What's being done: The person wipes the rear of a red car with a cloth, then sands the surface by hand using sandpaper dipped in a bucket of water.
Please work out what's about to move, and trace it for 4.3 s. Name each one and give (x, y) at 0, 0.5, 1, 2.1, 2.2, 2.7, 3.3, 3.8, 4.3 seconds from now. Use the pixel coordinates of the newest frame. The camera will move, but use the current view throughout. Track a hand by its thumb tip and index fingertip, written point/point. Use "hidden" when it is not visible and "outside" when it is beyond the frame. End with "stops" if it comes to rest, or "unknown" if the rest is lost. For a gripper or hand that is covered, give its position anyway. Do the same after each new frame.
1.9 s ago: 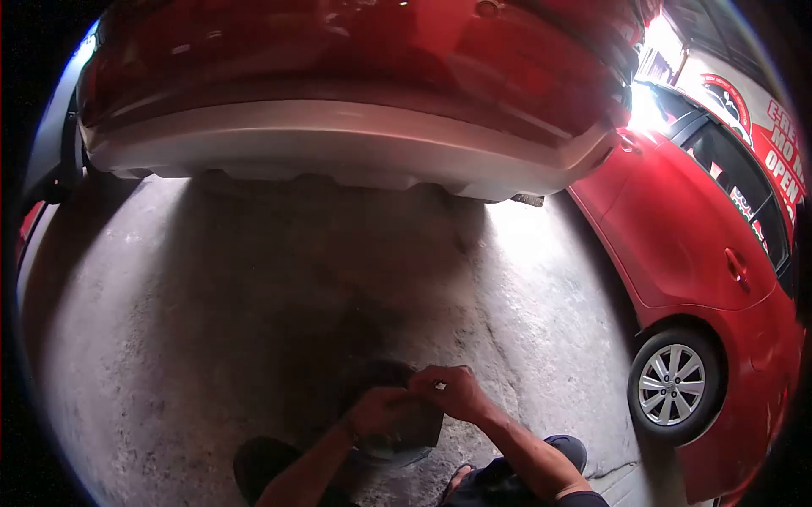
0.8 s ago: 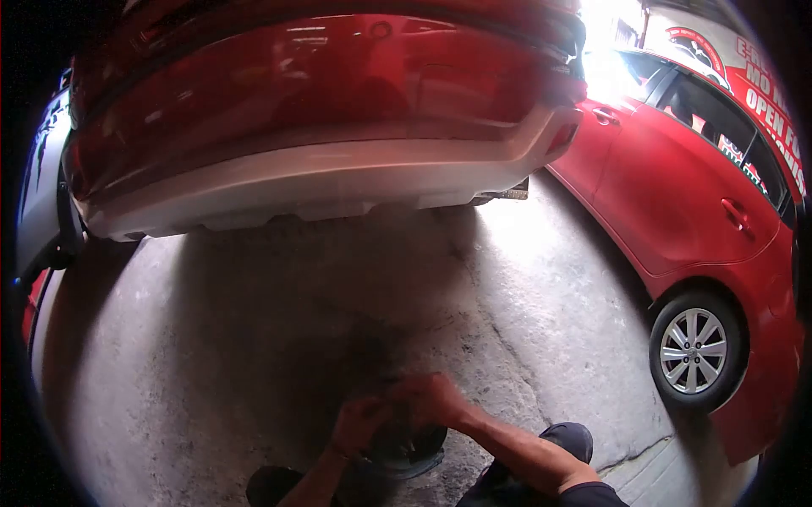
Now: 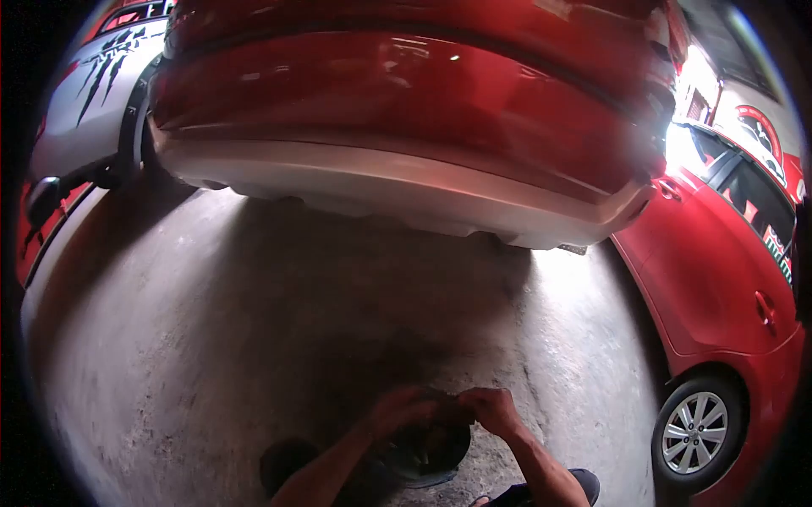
dark sandpaper sheet: (447, 406) (445, 394) (441, 379) (377, 348) (377, 347) (391, 347) (383, 350) (389, 351) (401, 350)
left hand: (428, 404)/(432, 401) (424, 398)/(429, 391) (413, 380)/(425, 361) (365, 348)/(375, 341) (364, 347)/(375, 341) (377, 348)/(388, 341) (374, 353)/(384, 351) (377, 353)/(387, 353) (388, 350)/(398, 348)
right hand: (464, 399)/(461, 397) (459, 390)/(459, 394) (460, 378)/(457, 384) (407, 434)/(402, 422) (406, 422)/(403, 413) (411, 404)/(414, 398) (407, 441)/(406, 425) (425, 432)/(427, 420) (429, 444)/(430, 428)

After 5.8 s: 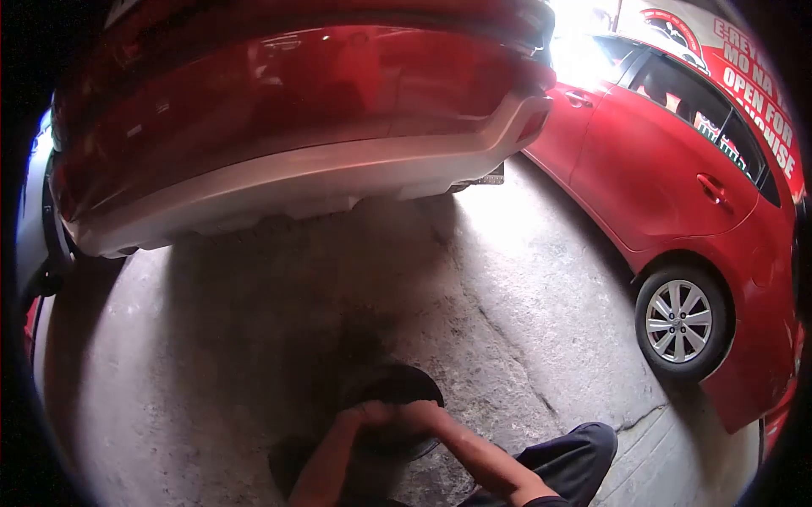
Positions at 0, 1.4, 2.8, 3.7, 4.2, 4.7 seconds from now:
dark sandpaper sheet: hidden hidden (405, 397) (417, 342) (424, 344) (436, 340)
black bucket: (398, 411) (397, 407) (412, 386) stops
left hand: (391, 414)/(394, 413) (340, 409)/(333, 407) (386, 368)/(383, 361) (419, 346)/(411, 328) (433, 354)/(423, 335) (436, 345)/(428, 331)
right hand: (398, 428)/(405, 419) (400, 355)/(399, 352) (418, 374)/(409, 370) (455, 322)/(434, 330) (451, 328)/(438, 327) (445, 348)/(443, 332)

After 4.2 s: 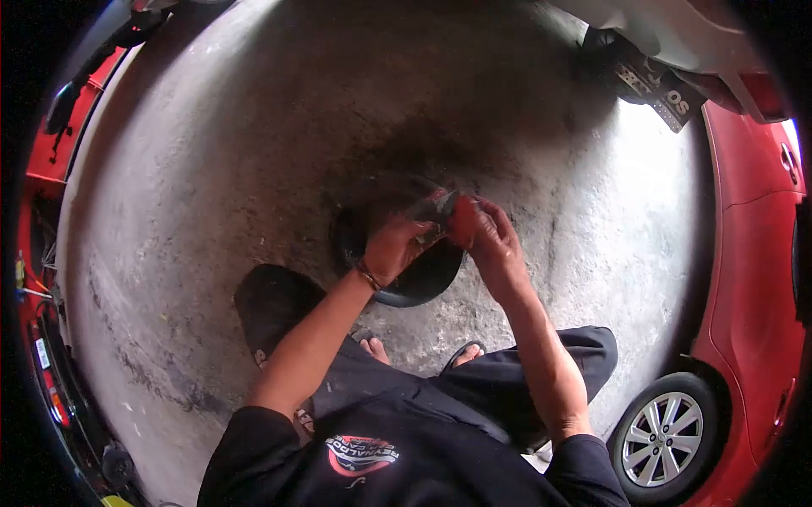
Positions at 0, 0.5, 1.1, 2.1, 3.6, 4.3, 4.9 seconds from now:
red and blue sanding block: (463, 221) (455, 220) (443, 212) hidden hidden hidden hidden
left hand: (431, 229)/(442, 196) (433, 223)/(447, 196) (416, 219)/(435, 193) (355, 160)/(357, 136) unknown
right hand: (475, 217)/(467, 202) (448, 235)/(465, 212) (437, 230)/(450, 213) (413, 256)/(413, 251) unknown

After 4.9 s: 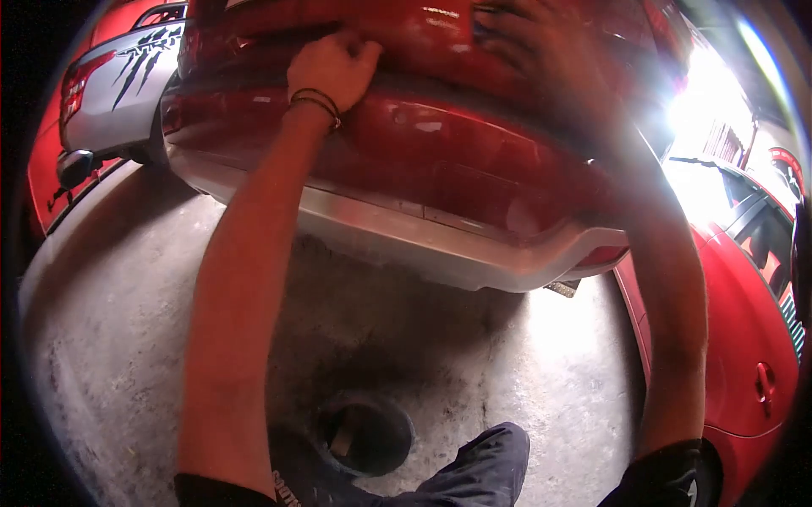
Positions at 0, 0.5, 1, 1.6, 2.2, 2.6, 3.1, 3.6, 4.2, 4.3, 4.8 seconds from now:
dark sandpaper sheet: (482, 25) (438, 24) (450, 21) (524, 5) outside (521, 3) (490, 19) (475, 21) (553, 41) (512, 26) (470, 24)
red and blue sanding block: (492, 25) (446, 24) (458, 23) (535, 8) outside (532, 5) (500, 20) (482, 22) (561, 43) (522, 27) (479, 22)
left hand: (379, 46)/(353, 36) (375, 44)/(353, 38) (374, 44)/(354, 42) (369, 46)/(354, 54) (368, 46)/(352, 47) (366, 47)/(352, 53) (366, 45)/(351, 49) (370, 45)/(351, 42) (369, 45)/(351, 48) stops
right hand: (517, 46)/(501, 25) (475, 42)/(458, 18) (481, 38)/(465, 15) (531, 18)/outside outside outside (510, 44)/(491, 18) (520, 38)/(500, 7) (557, 46)/(543, 24) (529, 31)/(520, 7) (498, 37)/(485, 10)

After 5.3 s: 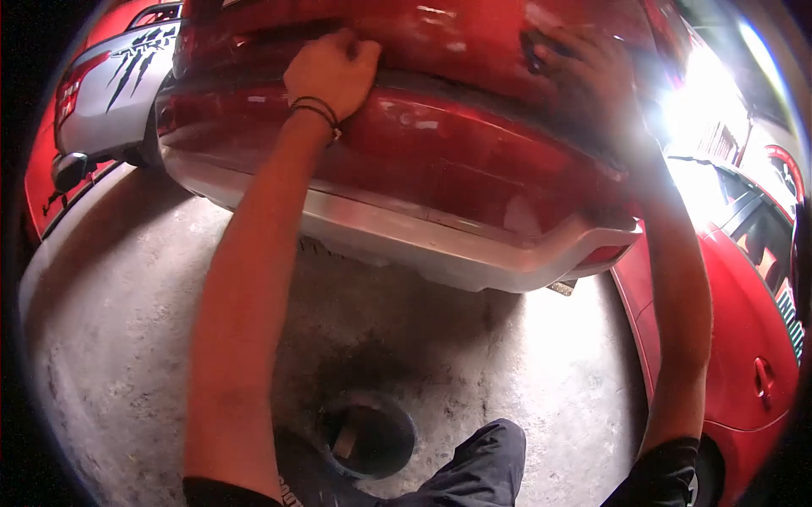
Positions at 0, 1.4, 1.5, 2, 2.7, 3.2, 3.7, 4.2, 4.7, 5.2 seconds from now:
dark sandpaper sheet: (532, 51) (545, 61) (476, 37) (434, 28) (523, 35) (540, 42) (575, 66) (548, 79) (504, 56) (535, 72)
red and blue sanding block: (540, 53) (555, 63) (486, 38) (442, 30) (534, 36) (548, 42) (584, 67) (560, 79) (515, 55) (547, 72)
left hand: (371, 43)/(352, 45) (369, 38)/(353, 43) (368, 38)/(354, 40) (365, 39)/(351, 38) (365, 42)/(350, 44) (360, 42)/(345, 43) (354, 40)/(344, 47) (344, 41)/(333, 50) (347, 41)/(332, 50) (358, 43)/(338, 40)
right hand: (548, 65)/(530, 41) (552, 76)/(525, 49) (527, 62)/(500, 38) (479, 48)/(456, 23) (529, 55)/(502, 27) (540, 56)/(512, 37) (580, 85)/(566, 69) (565, 96)/(543, 77) (531, 73)/(503, 53) (561, 94)/(536, 72)

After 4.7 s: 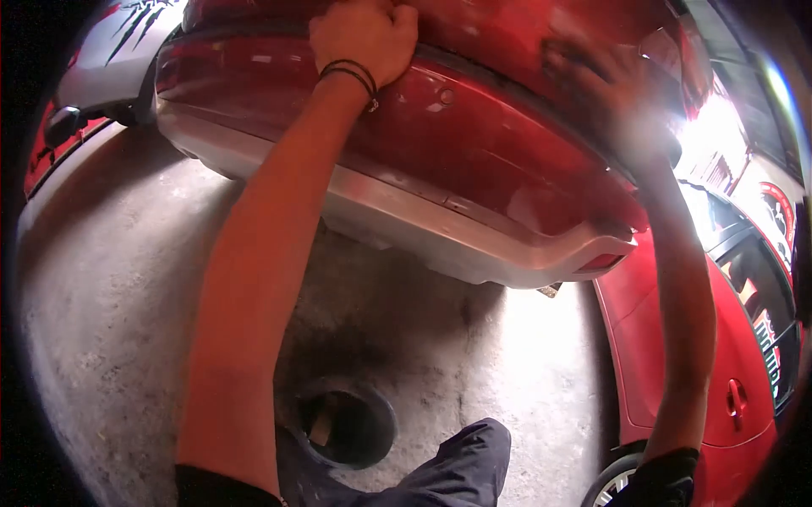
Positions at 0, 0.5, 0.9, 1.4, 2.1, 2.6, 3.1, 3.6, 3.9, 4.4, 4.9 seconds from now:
dark sandpaper sheet: (552, 57) (578, 79) (602, 103) (590, 73) (590, 48) (566, 19) (555, 18) (594, 10) (598, 28) (531, 29) outside
red and blue sanding block: (563, 58) (589, 81) (613, 108) (601, 78) (601, 52) (577, 25) (572, 31) (604, 19) (611, 36) (542, 30) outside
left hand: (397, 6)/(376, 13) (407, 11)/(382, 4) (415, 10)/(385, 11) (405, 9)/(380, 15) (408, 8)/(381, 7) (408, 10)/(381, 10) (403, 8)/(378, 7) (399, 8)/(375, 16) (396, 8)/(375, 11) (375, 3)/outside (378, 8)/(368, 9)
right hand: (575, 79)/(553, 53) (598, 104)/(579, 79) (616, 121)/(597, 98) (602, 92)/(586, 64) (590, 66)/(580, 38) (575, 53)/(573, 23) (562, 29)/(579, 9) (560, 6)/(584, 0) (565, 26)/(585, 9) (525, 36)/(523, 4) (497, 15)/outside

